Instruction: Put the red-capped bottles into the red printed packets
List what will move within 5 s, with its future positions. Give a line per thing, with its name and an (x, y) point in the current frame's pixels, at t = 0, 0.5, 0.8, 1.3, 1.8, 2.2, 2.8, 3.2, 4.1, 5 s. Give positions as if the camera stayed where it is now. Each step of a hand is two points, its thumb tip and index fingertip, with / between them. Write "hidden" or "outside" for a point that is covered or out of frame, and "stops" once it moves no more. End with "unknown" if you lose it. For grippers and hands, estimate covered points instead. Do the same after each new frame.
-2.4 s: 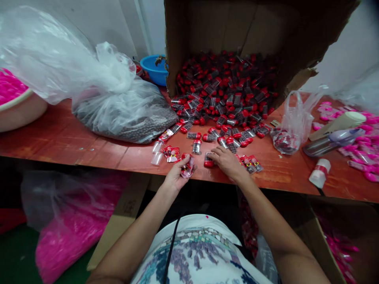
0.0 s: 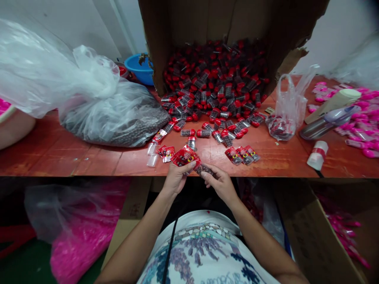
stack of red printed packets: (181, 158) (184, 159) (187, 161) (190, 162) (196, 164) (191, 164) (174, 163) (176, 165) (180, 163) (182, 160)
red-capped bottle: (203, 169) (205, 169) (203, 166) (202, 167) (210, 169) (229, 156) stops
red-capped bottle: (192, 141) (192, 141) (192, 141) (192, 141) (192, 141) (192, 141) (192, 141) (190, 145) (200, 164) (207, 167)
left hand: (197, 163)/(192, 157) (200, 166)/(196, 163) (203, 168)/(199, 163) (202, 162)/(200, 158) (207, 164)/(204, 164) (200, 164)/(196, 157) (182, 160)/(179, 158) (179, 158)/(177, 156) (187, 156)/(185, 157) (199, 164)/(192, 151)
right hand: (203, 174)/(200, 165) (203, 174)/(202, 166) (204, 172)/(206, 158) (204, 175)/(202, 161) (208, 173)/(206, 165) (227, 160)/(230, 151) (191, 160)/(184, 152) (189, 150)/(186, 142) (200, 169)/(200, 160) (204, 171)/(204, 164)

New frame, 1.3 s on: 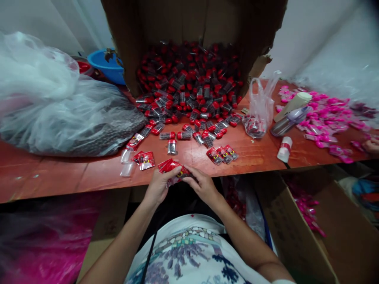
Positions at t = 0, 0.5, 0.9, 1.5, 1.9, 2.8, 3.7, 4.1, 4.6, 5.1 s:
stack of red printed packets: (169, 168) (177, 170) (172, 170) (153, 171) (156, 172) (159, 171) (160, 167) (162, 168) (166, 165) (169, 165)
red-capped bottle: (184, 172) (192, 172) (211, 157) stops
red-capped bottle: (172, 145) (172, 145) (172, 145) (172, 145) (172, 149) (181, 169) (188, 171) (189, 171) (191, 170) (192, 169)
left hand: (183, 167)/(181, 163) (188, 168)/(186, 169) (181, 169)/(177, 162) (162, 166)/(159, 164) (159, 164)/(157, 163) (167, 162)/(165, 163) (179, 170)/(171, 156) (181, 172)/(173, 155) (184, 171)/(181, 164) (187, 171)/(184, 167)
right hand: (186, 180)/(183, 165) (190, 178)/(188, 169) (210, 162)/(212, 153) (172, 165)/(164, 158) (170, 154)/(167, 146) (181, 175)/(180, 165) (185, 177)/(185, 169) (186, 176)/(186, 168) (188, 176)/(188, 168) (190, 174)/(190, 167)

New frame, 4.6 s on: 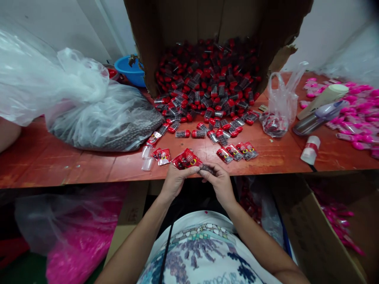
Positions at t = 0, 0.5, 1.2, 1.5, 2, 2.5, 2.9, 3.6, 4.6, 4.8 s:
stack of red printed packets: (181, 161) (184, 161) (191, 166) (191, 165) (189, 160) (183, 163) (182, 164) (178, 160) (182, 161) (183, 160)
red-capped bottle: (204, 167) (205, 166) (203, 167) (217, 158) stops
red-capped bottle: (222, 139) (222, 139) (222, 139) (222, 139) (222, 139) (218, 137) (201, 161) (200, 165) (202, 166) (202, 163)
left hand: (199, 168)/(195, 161) (201, 167)/(198, 163) (206, 171)/(204, 166) (200, 164)/(198, 159) (199, 160)/(196, 156) (186, 156)/(185, 155) (185, 156)/(183, 154) (191, 160)/(186, 153) (199, 167)/(195, 164) (198, 166)/(195, 162)
right hand: (202, 172)/(202, 165) (203, 171)/(204, 164) (205, 173)/(204, 162) (220, 163)/(220, 156) (204, 161)/(197, 153) (219, 140)/(218, 134) (200, 167)/(197, 158) (200, 170)/(198, 161) (200, 173)/(200, 160) (204, 169)/(202, 158)

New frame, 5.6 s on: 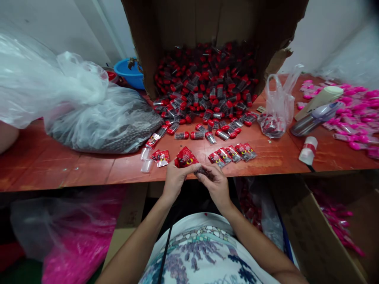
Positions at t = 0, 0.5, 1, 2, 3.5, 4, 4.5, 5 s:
red-capped bottle: (201, 168) (203, 167) (202, 166) (203, 166) (214, 159) stops
red-capped bottle: (210, 138) (210, 138) (210, 138) (210, 138) (210, 138) (205, 140) (197, 161) (198, 166)
left hand: (200, 165)/(191, 167) (201, 167)/(195, 170) (198, 164)/(190, 167) (201, 167)/(198, 169) (193, 161)/(189, 158) (176, 156)/(175, 156) (182, 155)/(180, 155) (183, 155)/(180, 155)
right hand: (200, 175)/(199, 165) (201, 173)/(205, 163) (202, 175)/(203, 161) (204, 174)/(204, 162) (198, 160)/(192, 154) (208, 142)/(208, 140) (196, 167)/(194, 158) (195, 171)/(192, 162)

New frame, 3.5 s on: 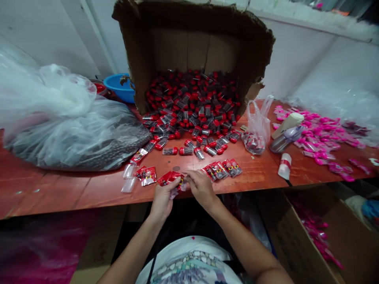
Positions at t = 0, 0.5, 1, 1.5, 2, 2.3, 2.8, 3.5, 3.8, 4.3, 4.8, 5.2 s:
stack of red printed packets: (172, 181) (164, 184) (168, 183) (167, 180) (165, 178) (166, 179) (168, 179) (172, 183) (178, 182) (195, 174) (247, 195) (236, 197)
filled red printed packet: (236, 166) (236, 166) (236, 166) (236, 166) (236, 166) (236, 166) (236, 166) (236, 166) (236, 166) (226, 164) (264, 195) hidden
filled red printed packet: (229, 168) (229, 168) (229, 168) (229, 168) (229, 168) (229, 168) (229, 168) (229, 168) (229, 168) (221, 166) (262, 195) hidden
filled red printed packet: (221, 170) (221, 170) (221, 170) (221, 170) (221, 170) (221, 170) (221, 170) (221, 170) (221, 170) (217, 169) (259, 195) hidden
red-capped bottle: (215, 171) (215, 171) (215, 171) (215, 171) (215, 171) (215, 171) (215, 171) (215, 171) (215, 171) (213, 172) (258, 195) hidden
red-capped bottle: (209, 174) (209, 174) (209, 174) (209, 174) (209, 174) (209, 174) (209, 174) (209, 174) (209, 174) (211, 174) (257, 195) hidden
red-capped bottle: (204, 174) (204, 174) (204, 174) (204, 174) (204, 174) (204, 174) (204, 174) (204, 174) (204, 174) (202, 177) (250, 195) hidden
red-capped bottle: (199, 153) (194, 157) (184, 180) (186, 185) (186, 186) (187, 187) (187, 185) (188, 183) (192, 184) (200, 181) (251, 195) hidden
left hand: (183, 179)/(178, 177) (165, 174)/(163, 175) (171, 173)/(169, 173) (172, 174)/(169, 173) (183, 183)/(176, 178) (183, 184)/(176, 173) (186, 185)/(180, 180) (188, 185)/(182, 175) (189, 183)/(184, 171) (205, 180)/(196, 164) (257, 208)/(251, 191) (247, 199)/(243, 190)
right hand: (187, 178)/(181, 172) (197, 159)/(198, 156) (185, 186)/(183, 176) (185, 190)/(181, 181) (186, 192)/(184, 184) (187, 193)/(188, 188) (188, 192)/(188, 184) (190, 190)/(190, 183) (193, 189)/(194, 184) (217, 167)/(221, 156) (262, 203)/(264, 189) (259, 203)/(255, 201)

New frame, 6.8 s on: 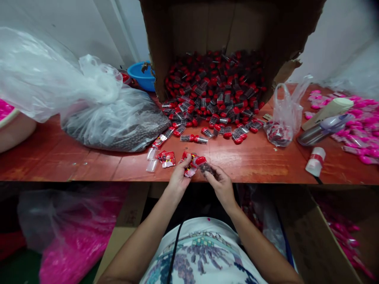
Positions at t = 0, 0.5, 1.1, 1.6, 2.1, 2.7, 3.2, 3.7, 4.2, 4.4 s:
red-capped bottle: (204, 166) (205, 165) (204, 168) (204, 169) (205, 170) (206, 170) (206, 170) (211, 168) (212, 172) (212, 172)
left hand: (191, 156)/(190, 155) (189, 155)/(188, 154) (194, 155)/(190, 154) (201, 163)/(194, 154) (201, 164)/(194, 154) (205, 167)/(197, 151) (205, 168)/(200, 155) (207, 165)/(202, 159) (210, 173)/(204, 155) (212, 171)/(206, 162)
right hand: (207, 173)/(206, 164) (208, 173)/(208, 164) (207, 174)/(205, 164) (208, 175)/(207, 165) (211, 177)/(208, 165) (213, 177)/(210, 165) (211, 178)/(209, 162) (212, 175)/(212, 162) (211, 177)/(212, 173) (211, 177)/(213, 171)

